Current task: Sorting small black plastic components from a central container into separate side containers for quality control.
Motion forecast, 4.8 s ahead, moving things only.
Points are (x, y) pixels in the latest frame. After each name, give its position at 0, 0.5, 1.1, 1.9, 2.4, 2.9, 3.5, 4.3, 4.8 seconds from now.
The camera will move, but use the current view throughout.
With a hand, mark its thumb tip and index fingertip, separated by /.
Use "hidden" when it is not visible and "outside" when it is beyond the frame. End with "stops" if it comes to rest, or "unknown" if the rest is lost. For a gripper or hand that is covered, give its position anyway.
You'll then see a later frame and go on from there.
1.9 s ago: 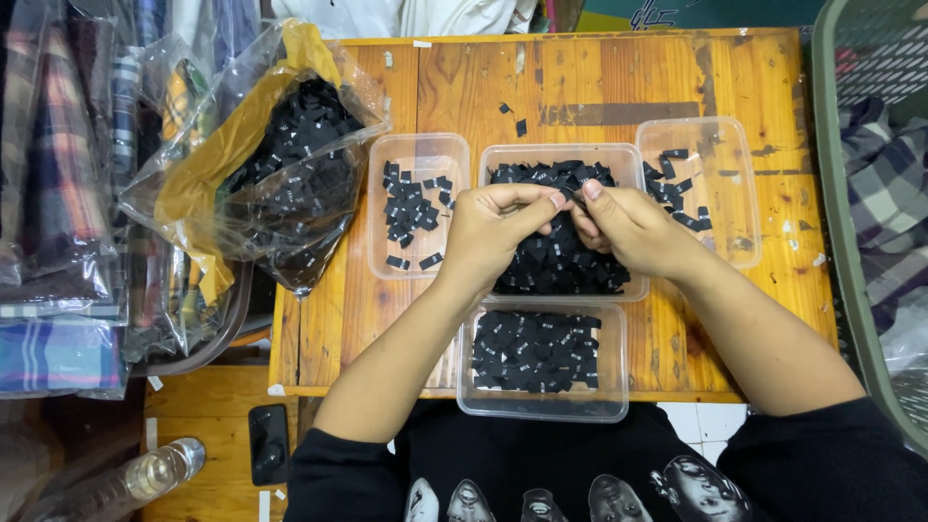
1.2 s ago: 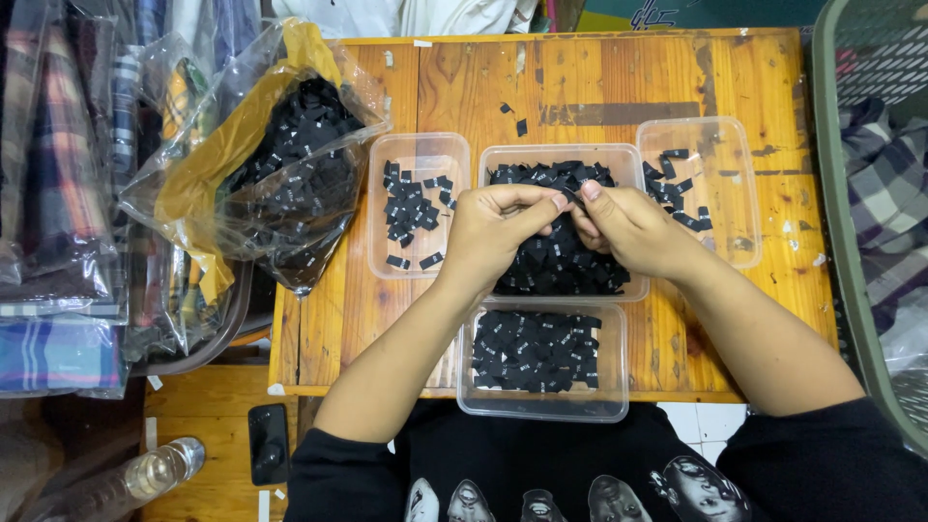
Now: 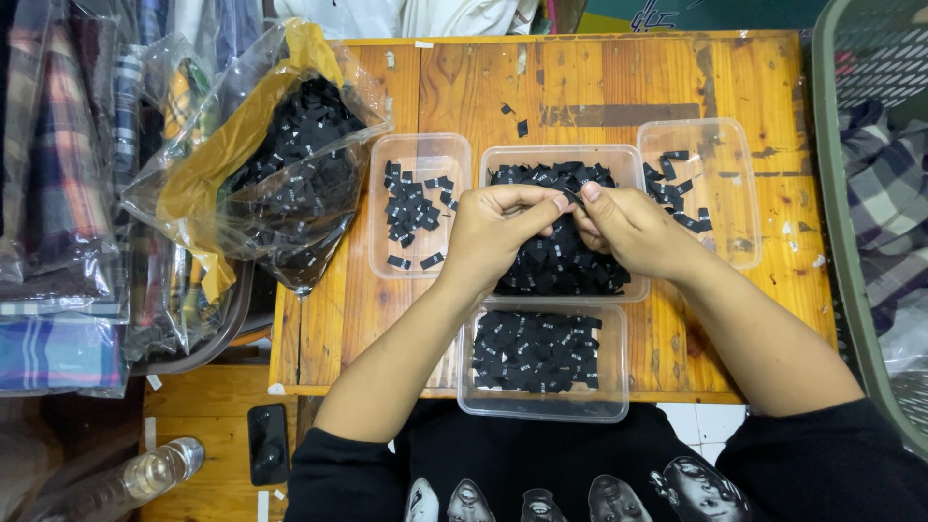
black thread snips: (581, 202) (583, 199) (585, 197) (624, 182) (585, 202) (581, 205) (579, 204) (622, 184) (633, 168)
small black label: (568, 206) (567, 204) (565, 200) (577, 207) (564, 210) (567, 209) (566, 209) (572, 202) (591, 179)
right hand: (583, 181)/(598, 241) (586, 177)/(595, 238) (589, 175)/(594, 237) (574, 189)/(571, 179) (589, 181)/(579, 237) (584, 184)/(592, 242) (581, 182)/(595, 240) (576, 196)/(575, 186) (594, 178)/(591, 181)

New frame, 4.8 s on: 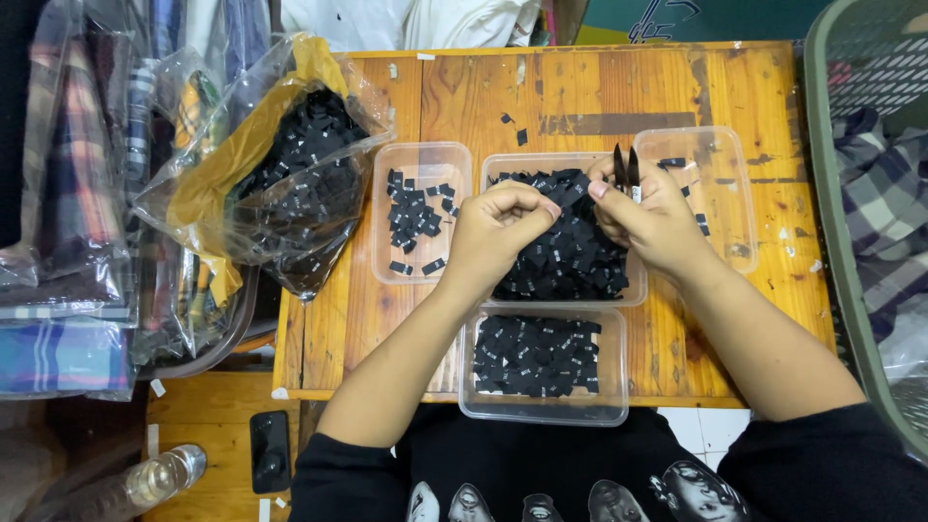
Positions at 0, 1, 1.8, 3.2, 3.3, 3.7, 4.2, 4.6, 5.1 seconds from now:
black thread snips: (628, 175) (621, 183) (623, 184) (703, 181) (702, 177) (638, 201) (618, 209) (632, 191) (630, 194)
small black label: (587, 186) (581, 195) (581, 196) (672, 209) (669, 210) hidden hidden hidden hidden
left hand: (558, 212)/(560, 200) (561, 222)/(566, 207) (555, 215)/(561, 211) (548, 206)/(551, 196) (537, 200)/(536, 192) (563, 245)/(543, 212) (543, 229)/(533, 223) (541, 215)/(540, 216) (545, 216)/(545, 219)
right hand: (591, 185)/(587, 188) (585, 193)/(582, 191) (585, 193)/(581, 192) (680, 212)/(675, 215) (675, 212)/(685, 212) (595, 222)/(594, 208) (594, 222)/(593, 214) (600, 211)/(612, 218) (595, 214)/(590, 208)

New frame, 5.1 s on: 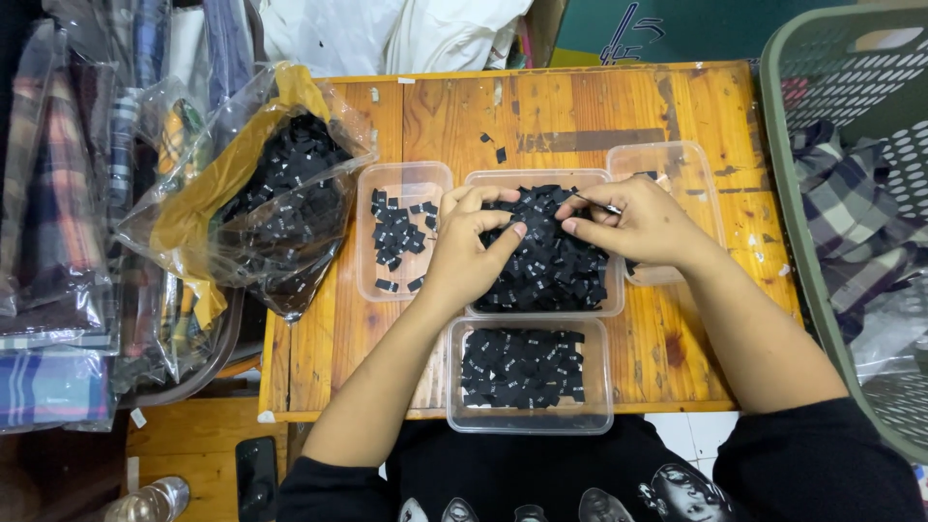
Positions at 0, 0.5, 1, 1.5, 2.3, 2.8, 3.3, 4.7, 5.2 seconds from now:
black thread snips: (603, 207) (612, 205) (622, 203) (611, 207) (597, 216) (573, 222) (557, 233) stops
small black label: hidden hidden (567, 215) (551, 230) (550, 237) stops
left hand: (524, 230)/(525, 233) (529, 234)/(527, 240) (545, 268)/(534, 204) (554, 250)/(551, 226) (547, 249)/(553, 240) (539, 234)/(547, 231) (538, 232)/(543, 223) (539, 237)/(545, 229) (539, 239)/(545, 231)
right hand: (572, 227)/(567, 221) (551, 243)/(543, 239) (569, 208)/(567, 205) (559, 220)/(560, 212) (553, 229)/(552, 225) (577, 203)/(548, 240) (564, 217)/(566, 260) (559, 217)/(573, 263) (559, 217)/(574, 264)

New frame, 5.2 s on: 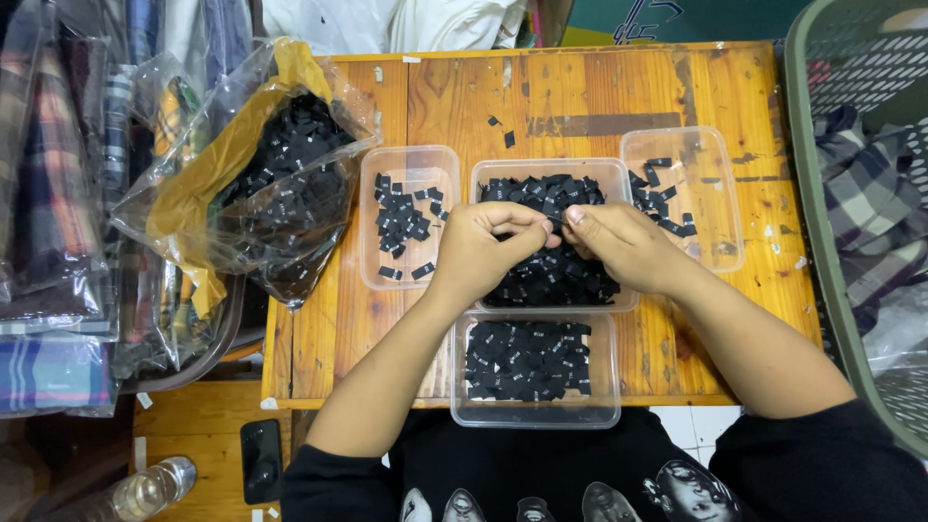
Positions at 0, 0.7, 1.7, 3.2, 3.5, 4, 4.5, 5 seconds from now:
black thread snips: (566, 225) (567, 225) (594, 218) (600, 212) (600, 213) (600, 206) (602, 206) (584, 203)
small black label: (555, 228) (557, 229) (562, 222) (551, 214) (546, 207) (553, 217) (558, 212) (548, 200)
left hand: (550, 228)/(557, 219) (553, 229)/(560, 222) (550, 225)/(552, 211) (541, 212)/(545, 208) (536, 198)/(541, 196) (540, 213)/(542, 202) (557, 220)/(552, 209) (542, 207)/(547, 201)
right hand: (571, 205)/(585, 254) (570, 205)/(584, 256) (555, 237)/(556, 236) (565, 230)/(566, 231) (565, 228)/(563, 230) (564, 220)/(561, 222) (560, 213)/(560, 212) (568, 196)/(547, 182)

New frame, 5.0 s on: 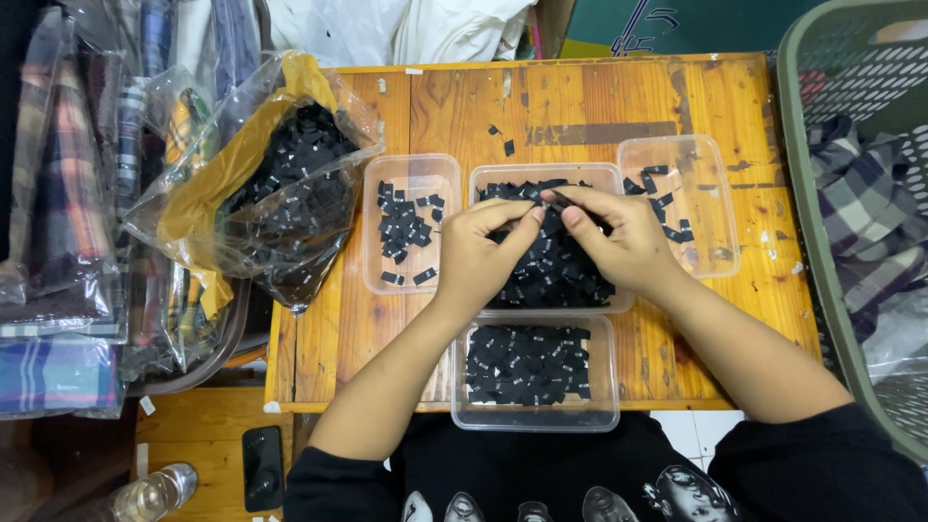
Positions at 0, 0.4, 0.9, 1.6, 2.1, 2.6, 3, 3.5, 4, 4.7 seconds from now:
black thread snips: (580, 209) (586, 223) (588, 225) (589, 226) (590, 226) (597, 215) (602, 213) (599, 209) (618, 194) (571, 223)
right hand: (564, 202)/(544, 189) (553, 218)/(544, 193) (553, 217)/(541, 196) (559, 215)/(544, 200) (561, 213)/(543, 201) (562, 214)/(556, 195) (563, 217)/(561, 216) (561, 210)/(558, 212) (629, 176)/(583, 191) (580, 208)/(563, 249)

